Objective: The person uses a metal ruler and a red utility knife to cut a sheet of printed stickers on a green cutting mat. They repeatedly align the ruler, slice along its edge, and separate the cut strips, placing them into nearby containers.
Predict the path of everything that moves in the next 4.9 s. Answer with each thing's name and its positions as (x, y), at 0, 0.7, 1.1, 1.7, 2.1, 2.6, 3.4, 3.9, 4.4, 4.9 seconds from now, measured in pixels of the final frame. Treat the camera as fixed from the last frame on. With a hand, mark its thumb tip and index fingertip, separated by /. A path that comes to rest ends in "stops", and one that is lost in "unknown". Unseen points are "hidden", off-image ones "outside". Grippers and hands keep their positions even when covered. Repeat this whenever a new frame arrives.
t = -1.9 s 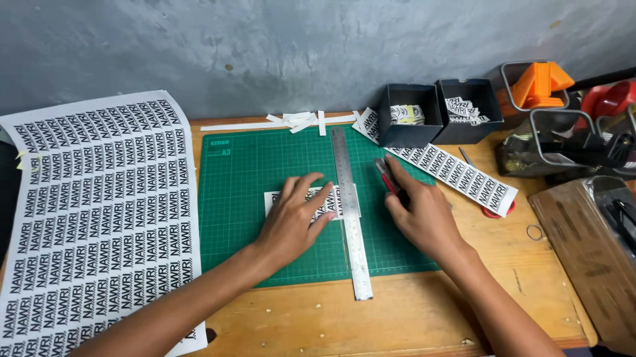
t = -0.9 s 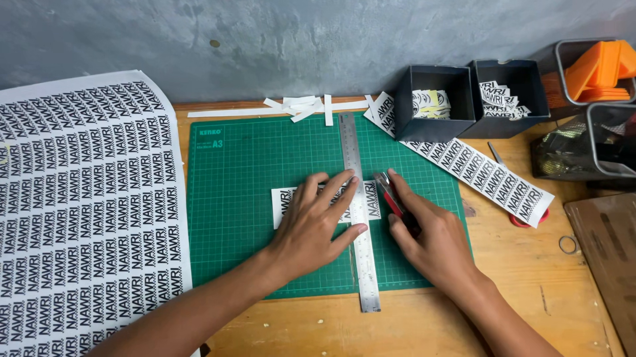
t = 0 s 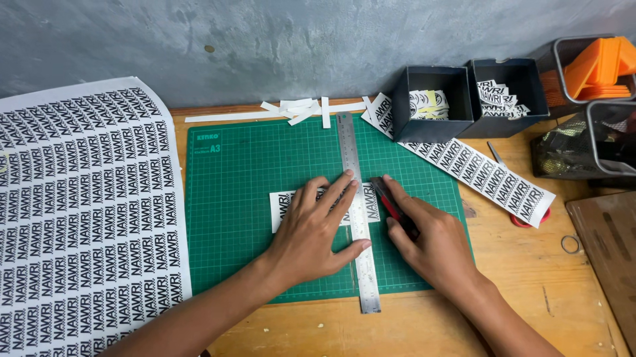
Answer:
left hand: (367, 242)/(356, 187) (370, 248)/(358, 190) (370, 247)/(358, 188) (370, 247)/(356, 195) (370, 248)/(359, 196) (369, 254)/(358, 199) (373, 261)/(357, 203) (371, 260)/(357, 201) (371, 259)/(357, 199) (372, 258)/(357, 205)

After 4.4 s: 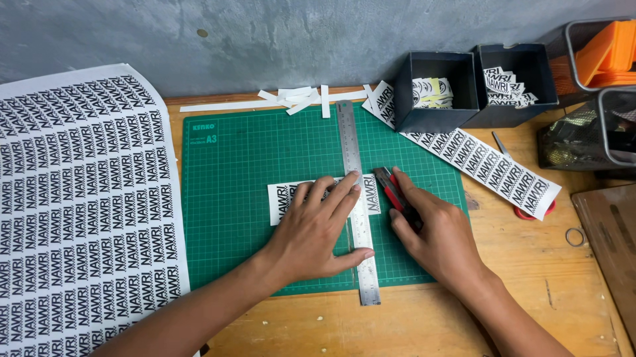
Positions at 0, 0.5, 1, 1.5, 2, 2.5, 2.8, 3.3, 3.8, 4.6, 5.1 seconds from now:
red utility knife: (393, 194) (392, 194) (386, 198) (391, 189) (392, 190) (382, 199) (374, 198) (373, 213) (375, 237) (392, 222) (412, 219)
single NAWRI sticker: hidden hidden hidden hidden hidden hidden hidden hidden (368, 194) (369, 191) (389, 187)
left hand: (371, 253)/(358, 192) (372, 252)/(357, 197) (365, 251)/(356, 200) (364, 250)/(356, 199) (366, 252)/(357, 199) (365, 253)/(359, 196) (365, 253)/(357, 200) (368, 252)/(356, 202) (368, 251)/(356, 201) (371, 252)/(365, 198) (372, 250)/(384, 192)
right hand: (396, 214)/(396, 172) (396, 215)/(397, 173) (393, 220)/(388, 180) (398, 211)/(396, 171) (397, 212)/(396, 171) (392, 223)/(384, 181) (388, 224)/(378, 180) (388, 244)/(377, 194) (386, 272)/(381, 221) (386, 257)/(374, 201) (408, 255)/(396, 199)

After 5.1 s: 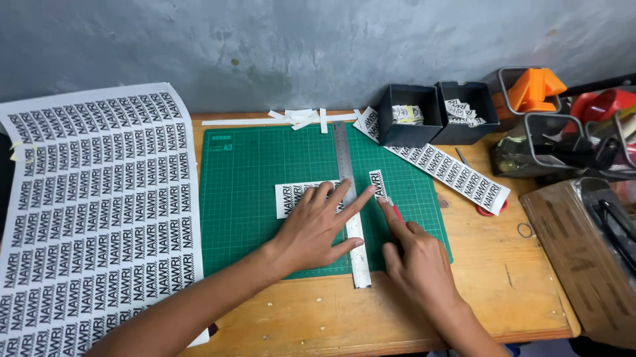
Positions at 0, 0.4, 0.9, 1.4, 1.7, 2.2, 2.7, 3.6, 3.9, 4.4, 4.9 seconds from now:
red utility knife: (396, 214) (410, 214) (469, 149) (474, 142) (480, 143) (461, 155) (387, 190) (381, 192) stops
short strip of NAWRI stickers: (314, 198) (314, 198) (314, 198) (314, 198) (314, 198) (314, 198) (324, 199) (335, 188) stops
single NAWRI sticker: (378, 184) (402, 167) (472, 109) (466, 111) (465, 111) hidden hidden hidden hidden hidden hidden
left hand: (365, 240)/(374, 188) (367, 254)/(393, 182) (440, 178)/(468, 112) (439, 161)/(452, 112) (441, 149)/(447, 118) (416, 168)/(447, 103) (346, 239)/(337, 191) (364, 222)/(355, 178) stops
right hand: (394, 245)/(383, 198) (410, 232)/(403, 180) (465, 159)/(464, 118) (481, 160)/(471, 125) (483, 158)/(479, 123) (468, 180)/(464, 132) (393, 213)/(388, 168) (382, 210)/(380, 171) (385, 214)/(381, 172) stops

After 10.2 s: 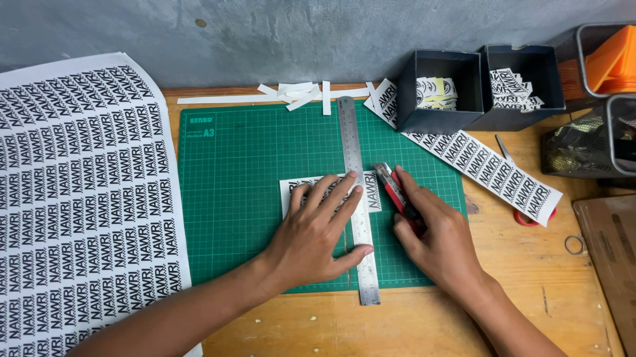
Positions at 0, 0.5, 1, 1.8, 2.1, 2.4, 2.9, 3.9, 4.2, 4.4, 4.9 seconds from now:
red utility knife: (393, 192) (394, 191) (377, 197) (374, 224) (381, 239) (398, 240) (381, 195) (398, 235) (385, 229) (385, 228) (410, 217)
single NAWRI sticker: hidden hidden hidden hidden (369, 191) (369, 191) (369, 191) (369, 191) (371, 183) (372, 182) (390, 166)
left hand: (373, 247)/(360, 191) (367, 251)/(360, 194) (367, 255)/(357, 195) (369, 251)/(357, 194) (369, 252)/(357, 196) (370, 253)/(357, 196) (366, 256)/(354, 200) (367, 253)/(363, 197) (365, 252)/(366, 199) (367, 254)/(367, 199) (380, 254)/(396, 188)
right hand: (401, 219)/(398, 168) (397, 211)/(398, 172) (382, 216)/(379, 175) (387, 248)/(377, 200) (392, 265)/(382, 217) (401, 263)/(391, 212) (384, 213)/(381, 173) (399, 257)/(396, 205) (389, 246)/(379, 204) (392, 246)/(381, 205) (417, 242)/(400, 187)

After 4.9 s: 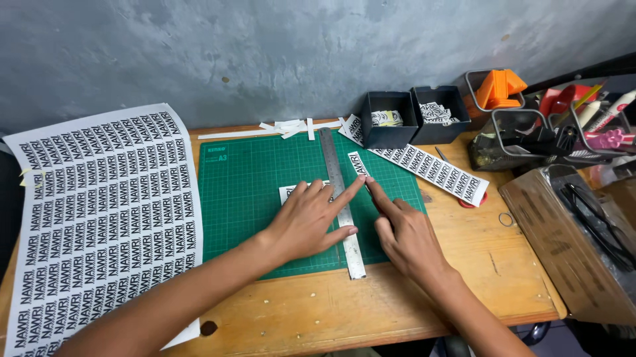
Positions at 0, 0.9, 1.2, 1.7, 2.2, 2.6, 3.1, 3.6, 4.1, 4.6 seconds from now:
red utility knife: (377, 201) (453, 138) (448, 163) (369, 189) (369, 187) (368, 184) (370, 186) (369, 186) (366, 189) (376, 179)
short strip of NAWRI stickers: (311, 199) (311, 199) (311, 199) (310, 200) (332, 191) stops
single NAWRI sticker: (358, 166) (440, 107) hidden hidden hidden hidden hidden hidden hidden hidden
left hand: (357, 228)/(363, 177) (424, 148)/(445, 105) (398, 170)/(418, 131) (335, 232)/(317, 189) (354, 218)/(342, 179) (356, 216)/(349, 176) (357, 220)/(346, 180) (358, 222)/(345, 179) (359, 226)/(345, 183) (362, 225)/(345, 184)
right hand: (384, 218)/(368, 181) (455, 146)/(445, 120) (447, 167)/(435, 141) (371, 198)/(361, 168) (369, 197)/(363, 161) (371, 202)/(371, 167) (375, 202)/(371, 172) (374, 202)/(370, 172) (372, 203)/(366, 172) (376, 189)/(375, 164)

